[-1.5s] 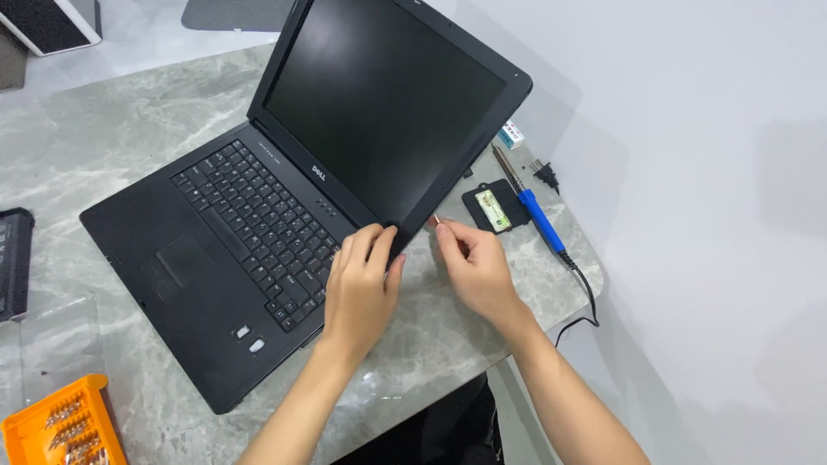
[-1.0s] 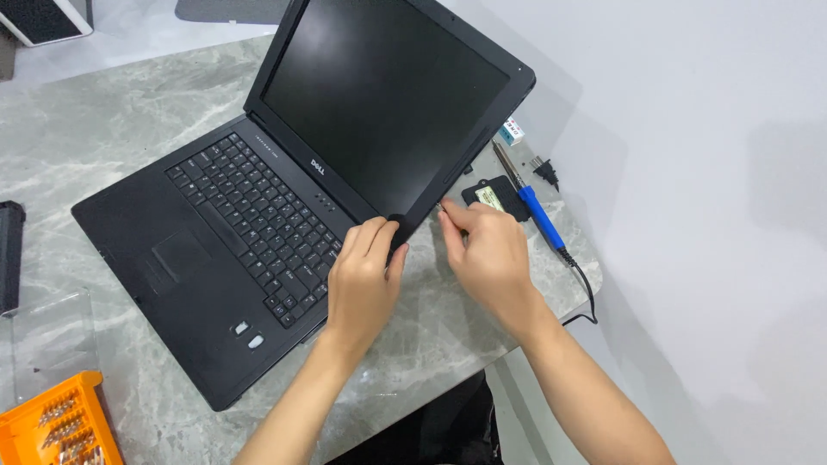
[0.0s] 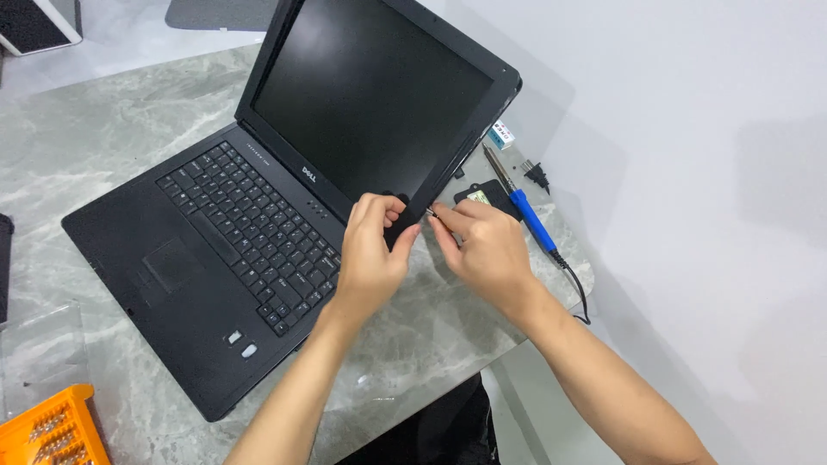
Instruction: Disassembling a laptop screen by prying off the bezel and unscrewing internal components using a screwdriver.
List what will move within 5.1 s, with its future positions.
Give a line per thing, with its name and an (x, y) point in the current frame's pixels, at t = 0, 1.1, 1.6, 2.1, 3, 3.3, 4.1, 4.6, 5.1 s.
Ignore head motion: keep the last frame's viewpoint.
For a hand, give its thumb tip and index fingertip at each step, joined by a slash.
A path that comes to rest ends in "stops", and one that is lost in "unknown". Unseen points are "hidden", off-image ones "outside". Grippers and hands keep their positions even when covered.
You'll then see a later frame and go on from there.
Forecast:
orange and black screwdriver: (451, 230) (436, 253) (427, 259) (425, 267) (414, 276) (410, 273) (390, 291) (422, 278) (403, 274)
left hand: (415, 228)/(402, 212) (402, 214)/(402, 213) (404, 213)/(401, 214) (413, 231)/(404, 214) (419, 231)/(400, 214) (414, 230)/(401, 213) (414, 232)/(405, 210) (410, 228)/(406, 205) (413, 227)/(413, 194)
right hand: (432, 221)/(431, 215) (414, 246)/(425, 231) (399, 253)/(416, 241) (401, 264)/(412, 243) (382, 275)/(403, 287) (380, 272)/(407, 290) (355, 298)/(391, 302) (401, 276)/(402, 291) (383, 268)/(390, 287)

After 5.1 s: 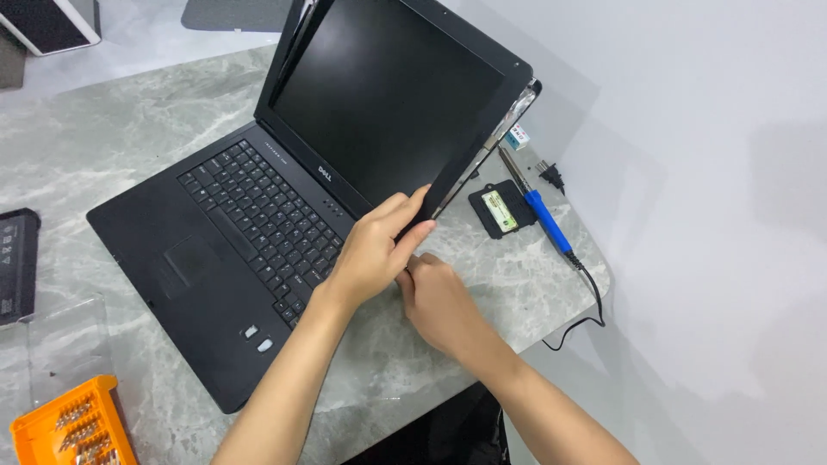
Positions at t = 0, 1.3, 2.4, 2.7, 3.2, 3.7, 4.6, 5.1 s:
black Dell laptop: (300, 196) (300, 196) (300, 196) (300, 196) (300, 196) (300, 196) (319, 221) (306, 257)
black plastic screen bezel: (388, 96) (383, 92) (381, 90) (347, 89) (372, 88) (382, 85) (312, 81) (243, 143)
orange and black screwdriver: (417, 274) (432, 257) (428, 255) (428, 256) (427, 252) (430, 247) (450, 185) (430, 199)
left hand: (429, 227)/(429, 194) (371, 227)/(374, 225) (364, 223)/(367, 221) (360, 225)/(366, 226) (365, 216)/(365, 214) (289, 170)/(282, 146) (230, 289)/(198, 324) (203, 320)/(166, 315)
right hand: (398, 268)/(404, 287) (399, 251)/(408, 257) (396, 251)/(405, 257) (393, 251)/(401, 256) (395, 246)/(404, 256) (397, 239)/(406, 249) (431, 169)/(437, 185) (404, 188)/(425, 210)

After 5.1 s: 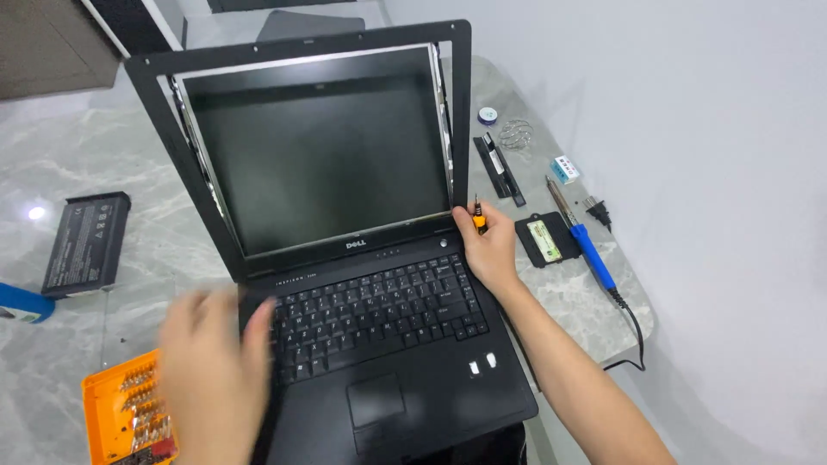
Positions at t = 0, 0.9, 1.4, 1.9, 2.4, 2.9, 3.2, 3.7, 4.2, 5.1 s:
black plastic screen bezel: (317, 152) (306, 153) (297, 143) (303, 147) (290, 132) (249, 154) (89, 91) (216, 210) outside (159, 148)
orange and black screwdriver: (479, 221) (482, 227) (483, 229) (477, 228) (476, 232) (477, 234) (485, 232) (482, 235) (491, 230) (434, 213)
left hand: (266, 307)/(236, 297) (395, 241)/(398, 223) (394, 233)/(392, 231) (391, 232)/(390, 232) (382, 228)/(379, 233) (259, 280)/(287, 245) outside/(10, 240) (273, 285)/(257, 291) outside/(27, 343) (133, 340)/(161, 313)
right hand: (456, 208)/(474, 231) (450, 212)/(456, 208) (445, 220)/(457, 213) (453, 214)/(455, 223) (448, 212)/(446, 215) (455, 208)/(443, 219) (466, 207)/(451, 221) (465, 207)/(449, 223) (469, 199)/(457, 212) (383, 176)/(366, 205)

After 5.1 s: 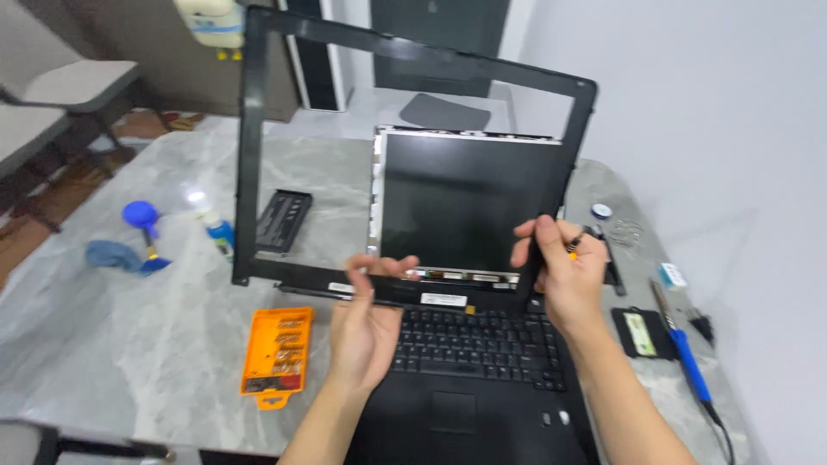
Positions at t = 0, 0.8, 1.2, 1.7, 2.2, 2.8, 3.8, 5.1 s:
black plastic screen bezel: (407, 165) (211, 144) (206, 157) (218, 160) (215, 158) (220, 159) (238, 169) (238, 169)
orange and black screwdriver: (572, 253) hidden hidden (644, 358) (645, 356) (646, 354) (619, 337) (596, 315)
left hand: (355, 272)/(374, 262) (168, 175)/(191, 162) (181, 182)/(204, 180) (210, 208)/(211, 191) (219, 205)/(227, 189) (204, 219)/(233, 186) (270, 274)/(275, 245) (385, 381)/(378, 351)
right hand: (543, 217)/(519, 236) (642, 301)/(629, 303) unknown

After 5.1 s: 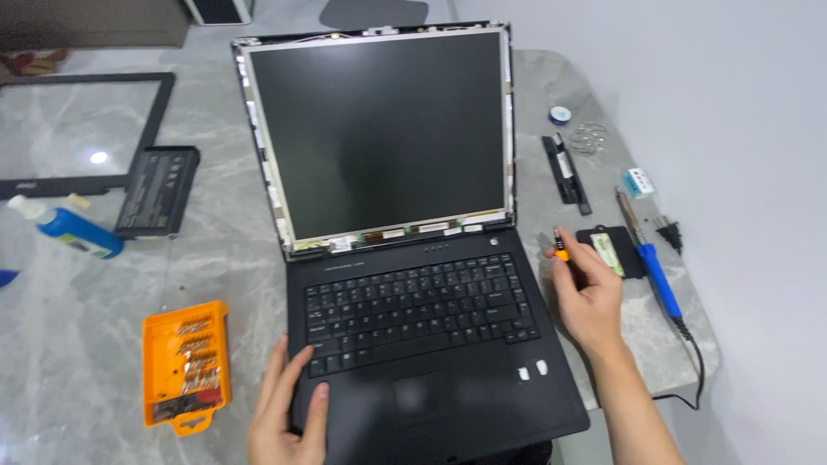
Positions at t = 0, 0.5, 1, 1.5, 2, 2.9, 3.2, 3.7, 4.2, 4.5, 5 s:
black Dell laptop: (403, 254) (424, 254) (425, 254) (427, 252) (414, 256) (375, 260) (407, 243) (455, 216) (441, 217) (434, 216) (414, 207)
orange and black screwdriver: (563, 256) (572, 258) (580, 288) (581, 290) (566, 305) (526, 326) (544, 320) (549, 318) (443, 354) (410, 348) (365, 339)
left hand: (324, 386)/(309, 351) (353, 393)/(357, 370) (352, 393)/(346, 364) (340, 383)/(334, 355) (322, 382)/(315, 356) (284, 363)/(273, 346) (303, 324)/(303, 312) (334, 227)/(341, 218) (330, 171)/(347, 166) (332, 153)/(355, 154) (387, 181)/(395, 165)
right hand: (557, 257)/(556, 230) (565, 264)/(565, 235) (573, 295)/(574, 265) (573, 295)/(575, 268) (553, 309)/(554, 284) (514, 325)/(515, 300) (533, 319)/(536, 296) (536, 319)/(552, 298) (436, 358)/(440, 339) (404, 354)/(408, 336) (365, 350)/(359, 323)

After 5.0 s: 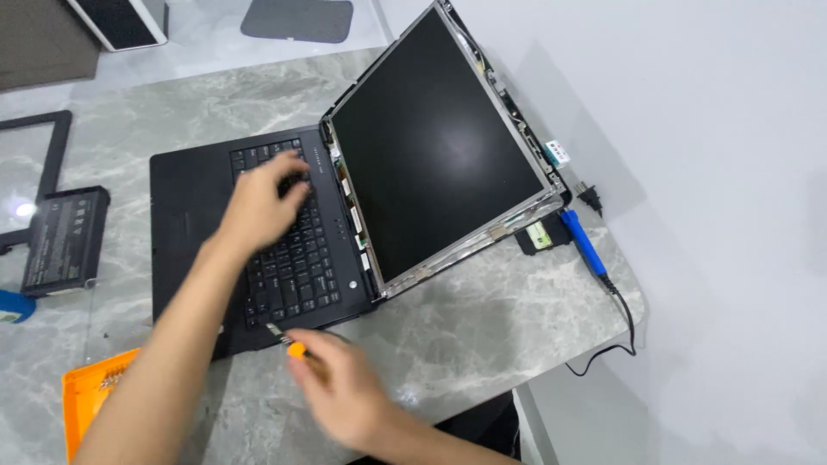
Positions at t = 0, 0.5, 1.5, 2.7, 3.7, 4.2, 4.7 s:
orange and black screwdriver: (298, 351) (469, 308) (452, 313) (412, 326) stops
left hand: (302, 189)/(309, 172) (406, 281)/(405, 260) (391, 288)/(394, 269) (378, 290)/(386, 278) stops
right hand: (297, 363)/(291, 337) (472, 322)/(466, 290) (444, 315)/(445, 294) (405, 329)/(407, 310) stops

